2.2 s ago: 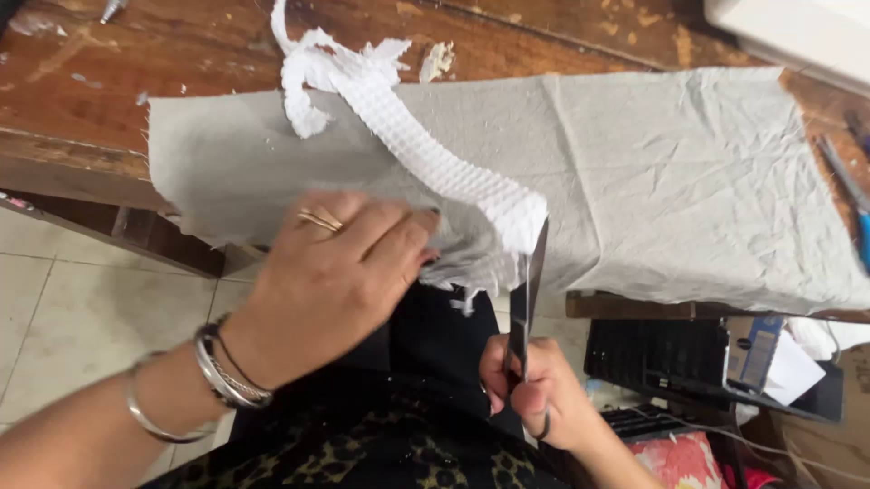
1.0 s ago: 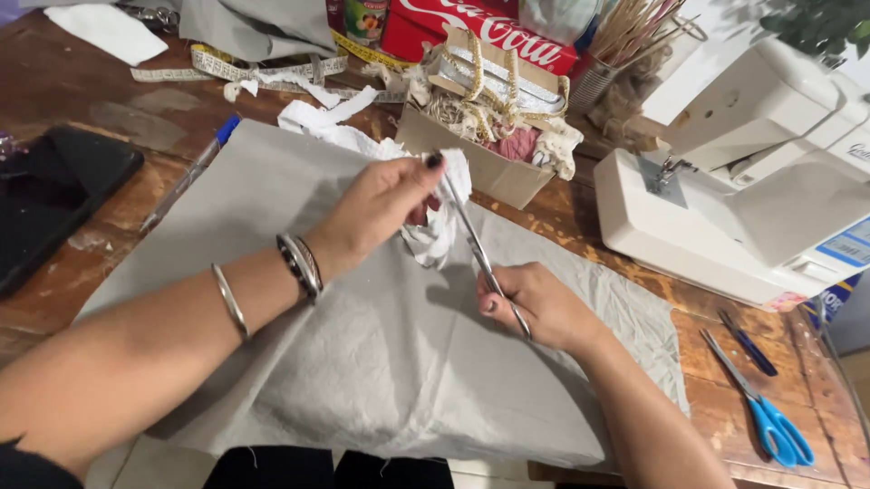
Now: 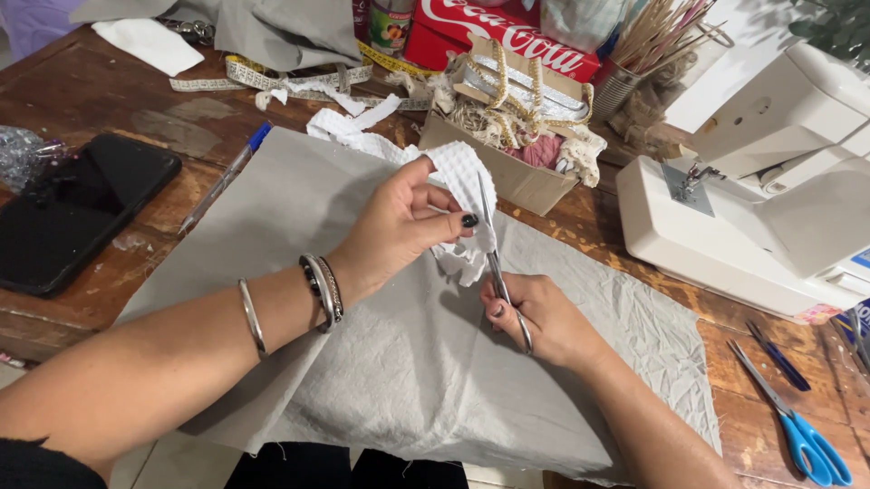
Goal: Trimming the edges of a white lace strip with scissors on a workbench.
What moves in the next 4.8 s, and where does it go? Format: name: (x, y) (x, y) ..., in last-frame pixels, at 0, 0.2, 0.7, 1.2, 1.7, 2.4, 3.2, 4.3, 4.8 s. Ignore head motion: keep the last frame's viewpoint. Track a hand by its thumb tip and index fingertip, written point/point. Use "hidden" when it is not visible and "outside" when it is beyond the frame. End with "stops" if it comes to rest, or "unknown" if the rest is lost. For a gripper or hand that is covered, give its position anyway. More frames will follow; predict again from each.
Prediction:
white lace strip: (465, 183) (471, 187) (465, 189) (462, 161) (455, 161) (466, 194) (462, 190) (439, 150) (452, 173)
silver metal scissors: (496, 272) (498, 271) (504, 267) (518, 264) (529, 262) (534, 224) (509, 247) (490, 257) (489, 263)
left hand: (471, 220)/(455, 169) (480, 233)/(460, 177) (476, 193)/(481, 177) (477, 182)/(452, 145) (468, 182)/(437, 135) (486, 220)/(461, 143) (481, 217)/(446, 133) (457, 182)/(417, 93) (485, 207)/(445, 127)
right hand: (485, 299)/(491, 316) (482, 297)/(486, 316) (498, 305)/(498, 328) (520, 294)/(530, 333) (520, 295)/(538, 323) (491, 264)/(499, 235) (483, 277)/(479, 286) (482, 299)/(485, 323) (474, 286)/(472, 309)

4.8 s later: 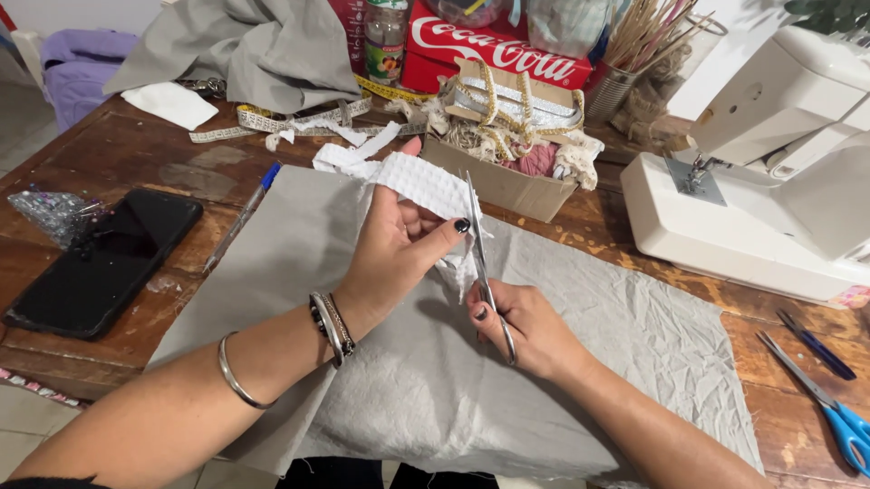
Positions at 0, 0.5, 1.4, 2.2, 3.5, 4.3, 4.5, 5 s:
white lace strip: (435, 194) (440, 198) (439, 192) (424, 182) (434, 205) (427, 204) (421, 208) (433, 205)
silver metal scissors: (484, 276) (488, 273) (487, 276) (481, 281) (488, 284) (482, 294) (476, 300) (490, 291)
left hand: (468, 223)/(425, 152) (469, 228)/(424, 152) (462, 215)/(424, 153) (449, 201)/(414, 140) (457, 236)/(454, 162) (436, 240)/(452, 162) (422, 249)/(450, 178) (432, 233)/(425, 197)
right hand: (470, 299)/(474, 322) (474, 296)/(471, 324) (472, 302)/(476, 337) (470, 318)/(478, 341) (480, 321)/(489, 335) (480, 336)/(495, 355) (477, 344)/(495, 360) (493, 329)/(513, 355)

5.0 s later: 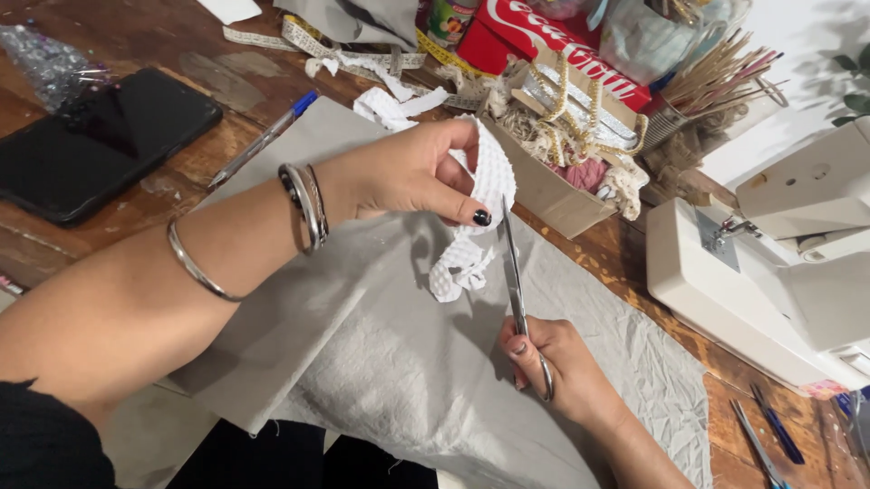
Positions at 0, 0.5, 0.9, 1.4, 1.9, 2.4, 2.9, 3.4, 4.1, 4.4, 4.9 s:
white lace strip: (489, 190) (488, 210) (498, 219) (499, 217) (504, 225) (504, 222) (486, 222) (480, 221) (487, 251) stops
left hand: (480, 220)/(482, 179) (496, 208)/(531, 174) (501, 234)/(541, 200) (491, 230)/(543, 193) (493, 248)/(551, 199) (491, 241)/(549, 194) (470, 240)/(535, 195) (464, 242)/(529, 203) (485, 264)/(535, 234) (482, 264)/(534, 229) (479, 268)/(531, 236)
right hand: (514, 337)/(519, 367) (517, 327)/(520, 359) (523, 336)/(524, 358) (520, 336)/(520, 362) (528, 344)/(523, 362) (526, 342)/(525, 366) (519, 347)/(523, 374) (508, 349)/(516, 373) (514, 355)/(519, 371) stops

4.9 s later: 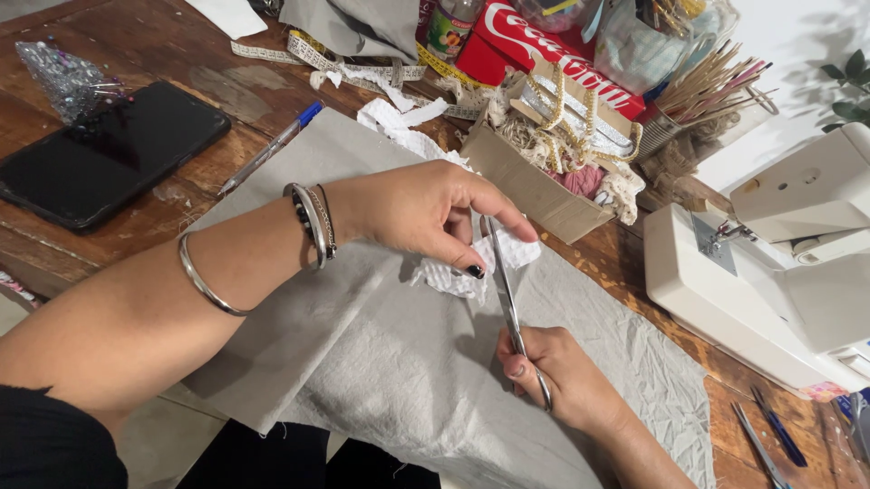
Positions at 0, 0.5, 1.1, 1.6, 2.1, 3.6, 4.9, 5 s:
white lace strip: (487, 255) (491, 218) (512, 227) (499, 228) (507, 213) (555, 219) (413, 409) (415, 410)
silver metal scissors: (510, 310) (523, 295) (529, 290) (519, 296) (516, 296) (568, 253) outside outside
left hand: (480, 272)/(531, 241) (496, 190)/(536, 174) (507, 228)/(519, 213) (504, 215)/(513, 199) (505, 204)/(499, 187) (538, 232)/(567, 160) (415, 466)/(431, 446) (423, 474)/(433, 447)
right hand: (514, 360)/(516, 375) (524, 340)/(523, 365) (527, 332)/(521, 356) (510, 335)/(513, 357) (500, 331)/(518, 356) (519, 293)/(515, 290) outside outside

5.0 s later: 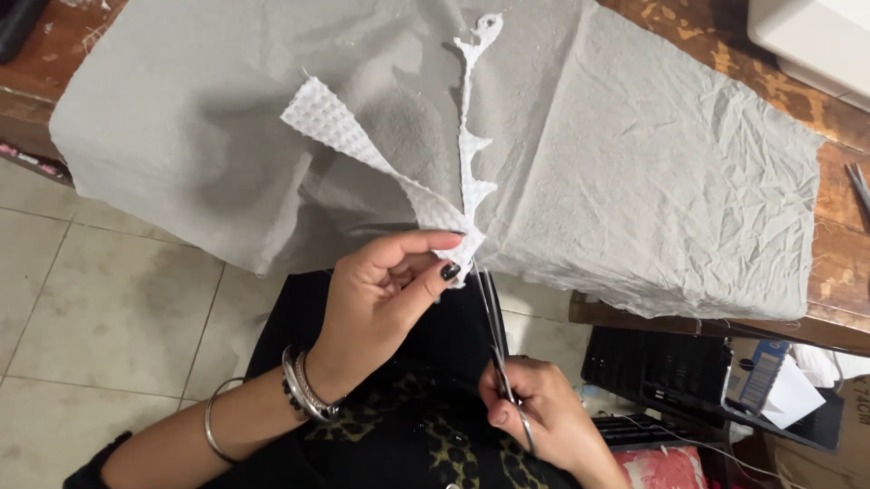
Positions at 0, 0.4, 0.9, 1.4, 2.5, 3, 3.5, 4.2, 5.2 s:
white lace strip: (435, 211) (424, 210) (429, 205) (430, 205) (446, 221) stops
silver metal scissors: (498, 356) (504, 360) (492, 362) (486, 363) (494, 362) (486, 350) (490, 348) (486, 348) (487, 335)
left hand: (454, 271)/(461, 245) (440, 281)/(443, 251) (433, 282)/(455, 241) (435, 282)/(450, 240) (445, 282)/(466, 260) (464, 289)/(475, 248) (465, 283)/(466, 275) (474, 284)/(472, 245) (480, 289)/(469, 252)
right hand: (490, 408)/(497, 413) (487, 409)/(494, 410) (484, 429)/(495, 419) (476, 431)/(489, 419) (476, 411)/(490, 420) (459, 394)/(488, 388) (488, 408)/(476, 410) (466, 391)/(471, 394) (473, 389)/(462, 401)

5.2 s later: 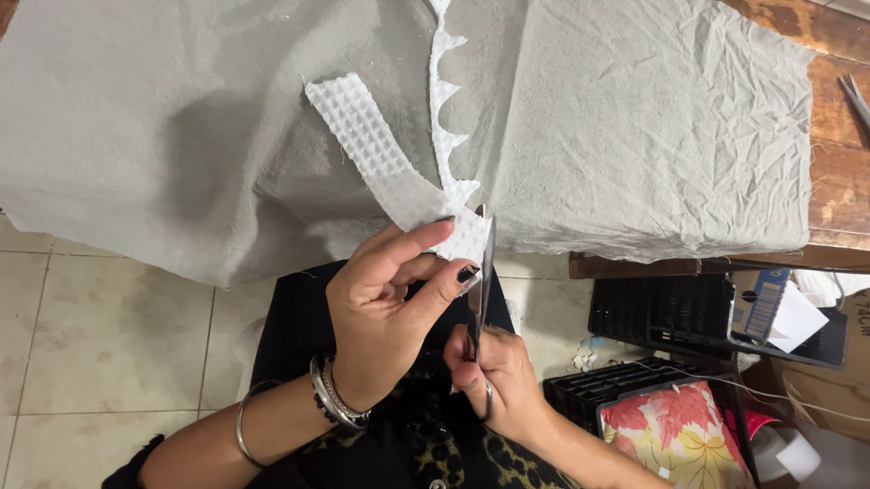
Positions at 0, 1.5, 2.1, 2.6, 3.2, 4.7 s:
white lace strip: (424, 204) (409, 192) (415, 191) outside outside outside
silver metal scissors: (480, 312) (476, 308) (480, 306) (608, 92) outside outside
left hand: (465, 267)/(447, 230) (426, 272)/(435, 216) (427, 272)/(444, 219) outside outside outside
right hand: (471, 372)/(464, 381) (461, 381)/(469, 371) (469, 378)/(468, 379) (615, 204)/(584, 239) outside/(536, 22) outside/(558, 52)

